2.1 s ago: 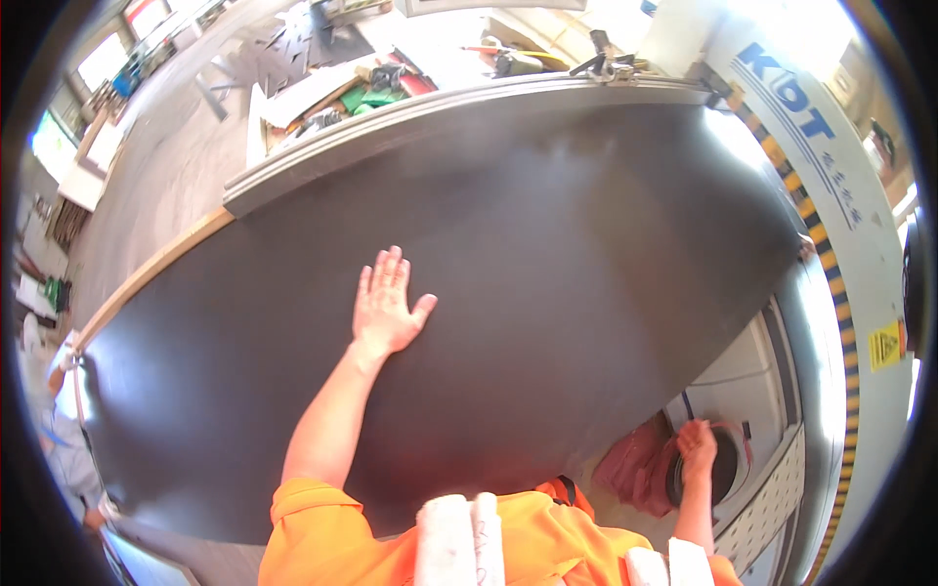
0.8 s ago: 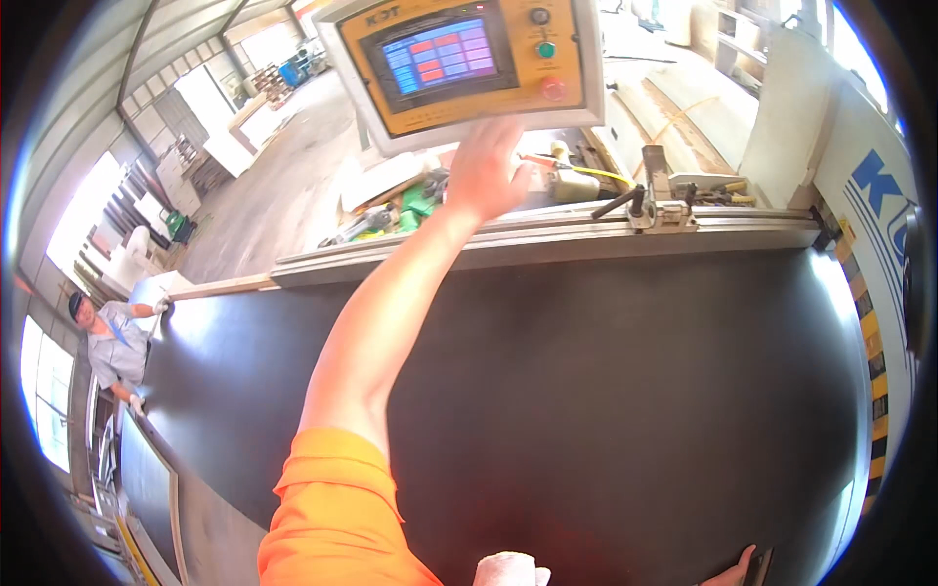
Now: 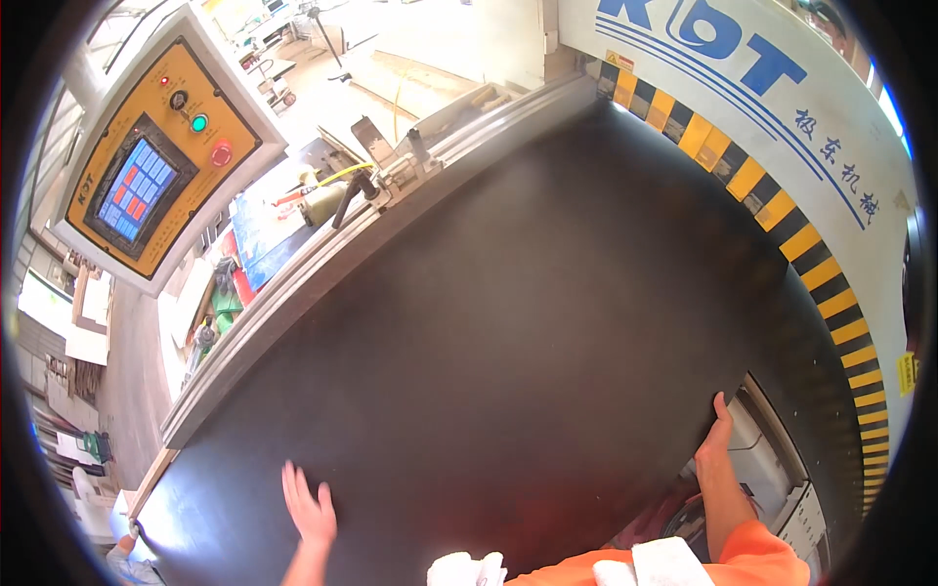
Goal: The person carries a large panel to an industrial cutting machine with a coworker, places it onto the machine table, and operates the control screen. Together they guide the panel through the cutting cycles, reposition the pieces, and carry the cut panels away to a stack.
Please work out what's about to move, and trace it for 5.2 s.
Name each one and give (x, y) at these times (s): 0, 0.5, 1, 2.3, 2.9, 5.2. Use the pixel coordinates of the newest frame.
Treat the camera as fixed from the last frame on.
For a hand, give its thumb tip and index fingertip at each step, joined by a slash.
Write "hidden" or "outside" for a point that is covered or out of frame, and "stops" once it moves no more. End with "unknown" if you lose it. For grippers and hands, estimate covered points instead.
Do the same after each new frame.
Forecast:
long narrow black panel: (454, 403) (420, 430) (397, 454) (283, 543) (278, 543) (267, 542)
left hand: (325, 492)/(301, 472) (355, 561)/(322, 546) (355, 556)/(321, 542) outside outside outside
right hand: (722, 391)/(702, 384) (715, 385)/(696, 380) (713, 375)/(694, 369) (483, 465)/(487, 428) (480, 475)/(484, 438) (500, 450)/(503, 419)

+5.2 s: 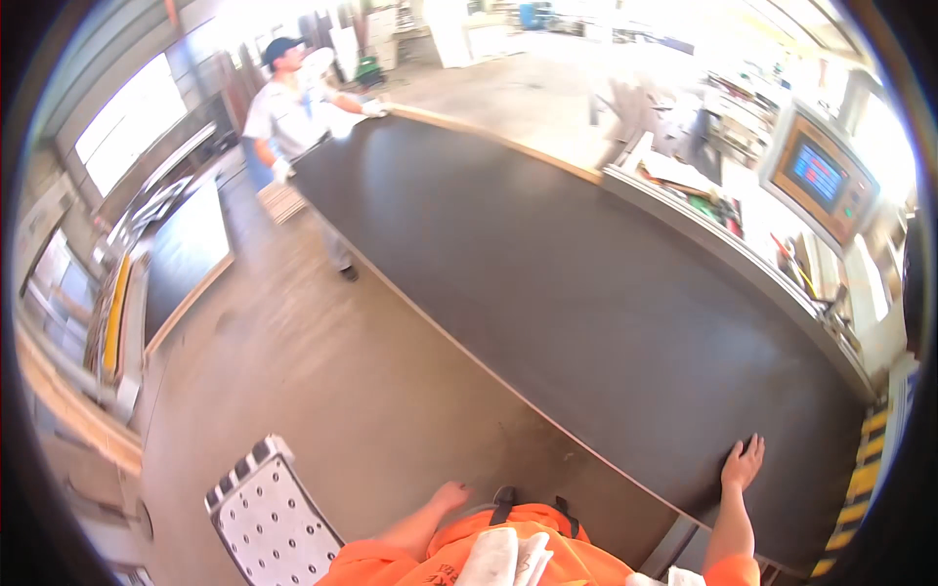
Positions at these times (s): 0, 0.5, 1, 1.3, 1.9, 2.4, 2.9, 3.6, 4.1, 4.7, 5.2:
long narrow black panel: (520, 278) (550, 299) (586, 325) (677, 375) (631, 385) (590, 346) (451, 282) (272, 230) (244, 219) (246, 181) (253, 174)
left hand: (468, 490)/(461, 489) (487, 501)/(479, 502) (632, 507)/(623, 498) (675, 509)/(676, 503) (571, 477)/(572, 470) (664, 543)/(668, 537) (596, 469)/(594, 467) (284, 385)/(294, 389) (237, 350)/(243, 359) (233, 268)/(237, 282) (228, 233)/(231, 243)

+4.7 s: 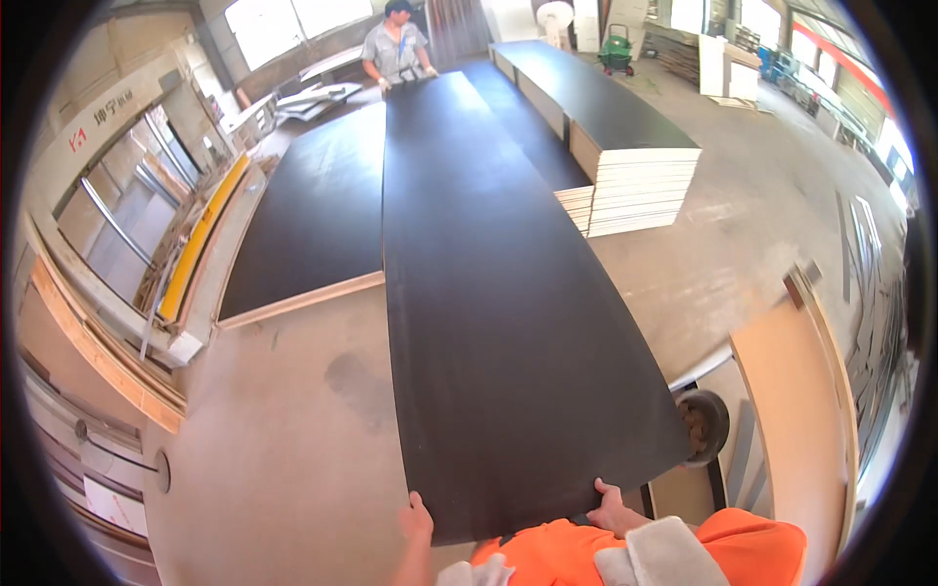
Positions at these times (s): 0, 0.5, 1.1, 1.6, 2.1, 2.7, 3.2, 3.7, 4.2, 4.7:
long narrow black panel: (484, 242) (479, 173) (507, 159) (502, 150) (504, 148) (505, 123) (505, 123) (505, 123) hidden hidden
left hand: (413, 489)/(414, 503) (407, 328)/(406, 348) (453, 241)/(447, 248) (464, 205)/(459, 207) (467, 204)/(462, 208) (447, 277)/(441, 290) (347, 364)/(350, 373) (253, 375)/(257, 386) (182, 335)/(183, 341) (205, 326)/(203, 325)
right hand: (593, 474)/(577, 478) (550, 339)/(539, 344) (552, 234)/(550, 242) (552, 204)/(554, 216) (556, 202)/(559, 209) (540, 230)/(540, 229) (408, 264)/(416, 267) (319, 291)/(324, 294) (294, 334)/(295, 336) (255, 333)/(260, 340)

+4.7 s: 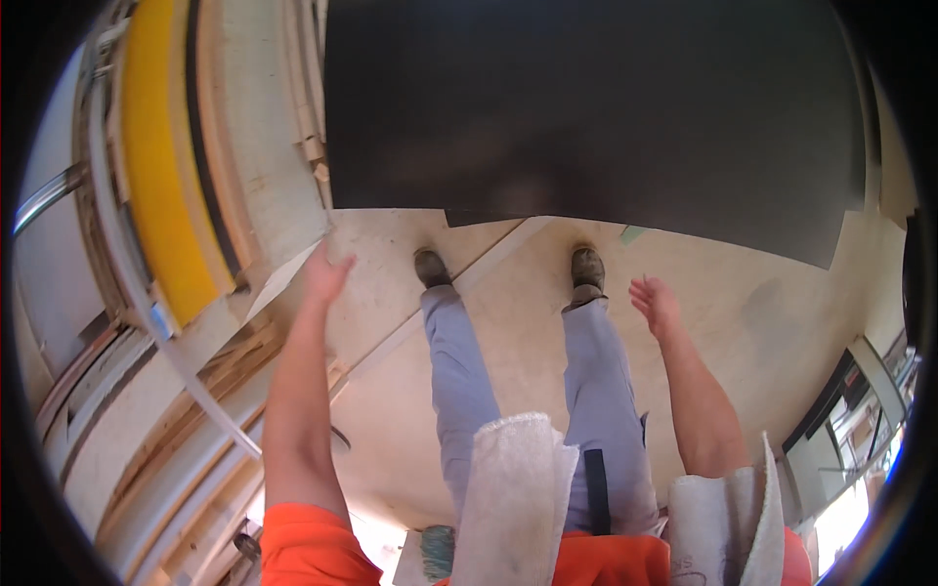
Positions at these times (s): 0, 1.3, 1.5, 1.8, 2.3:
wide black panel: (616, 73) hidden hidden (820, 523) (675, 569)
left hand: (353, 256)/(326, 241) (407, 546)/(389, 513) (395, 584)/(382, 570) outside (400, 557)/(396, 540)
right hand: (649, 274)/(643, 274) (731, 520)/(735, 506) (701, 534)/(705, 520) (633, 538)/(634, 527) (591, 561)/(593, 552)

